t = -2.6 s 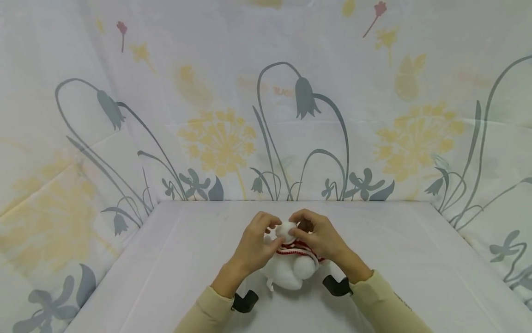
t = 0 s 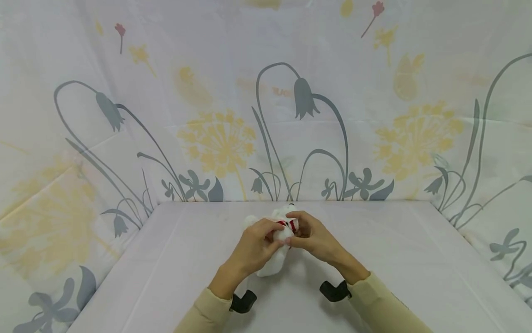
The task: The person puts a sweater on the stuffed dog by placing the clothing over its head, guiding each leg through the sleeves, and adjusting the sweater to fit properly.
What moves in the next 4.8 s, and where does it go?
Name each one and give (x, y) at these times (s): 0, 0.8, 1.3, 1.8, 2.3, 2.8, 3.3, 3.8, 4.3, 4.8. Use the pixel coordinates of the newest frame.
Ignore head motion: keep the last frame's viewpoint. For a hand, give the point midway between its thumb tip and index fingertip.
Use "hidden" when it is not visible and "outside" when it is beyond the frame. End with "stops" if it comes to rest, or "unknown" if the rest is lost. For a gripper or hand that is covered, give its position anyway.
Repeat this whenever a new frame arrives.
white stuffed dog: (277, 245) (282, 259) (282, 259) (281, 260) (281, 259) stops
red and white striped sweater: (288, 227) (279, 242) (279, 242) (277, 243) (277, 240) (277, 241) (282, 238) (281, 239) (283, 243) (285, 241)
right hand: (288, 227) (287, 232) (286, 232) (287, 234) (289, 234) (289, 241) (288, 241) (290, 241) (292, 245) (293, 236)

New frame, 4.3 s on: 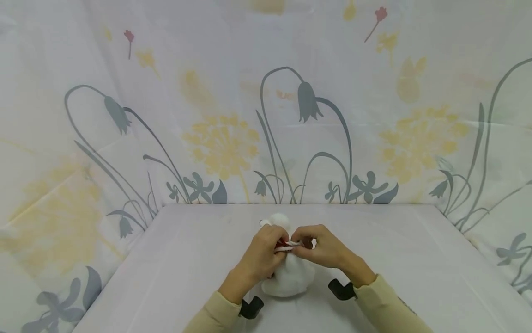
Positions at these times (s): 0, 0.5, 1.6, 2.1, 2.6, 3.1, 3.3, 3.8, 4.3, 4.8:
white stuffed dog: (288, 260) (289, 260) (294, 257) (298, 257) (301, 252) (298, 254) (294, 252) (293, 249) (293, 251) (287, 252)
left hand: (286, 244) (288, 241) (289, 251) (290, 250) (297, 261) (291, 234) (288, 230) (276, 235) (292, 243) (283, 250)
right hand: (296, 247) (296, 238) (303, 229) (302, 228) (307, 228) (300, 227) (297, 229) (301, 234) (296, 240) (288, 245)

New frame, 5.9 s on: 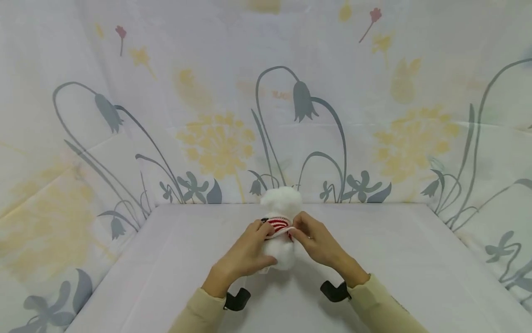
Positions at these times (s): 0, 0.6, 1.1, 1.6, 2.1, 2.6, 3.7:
red and white striped sweater: (278, 228) (284, 238) (285, 246) (285, 243) stops
left hand: (278, 249) (282, 252) (279, 266) (277, 262) (267, 221) (270, 215) (270, 206)
right hand: (292, 232) (298, 252) (305, 261) (306, 260) (288, 268) (296, 263) (284, 226)

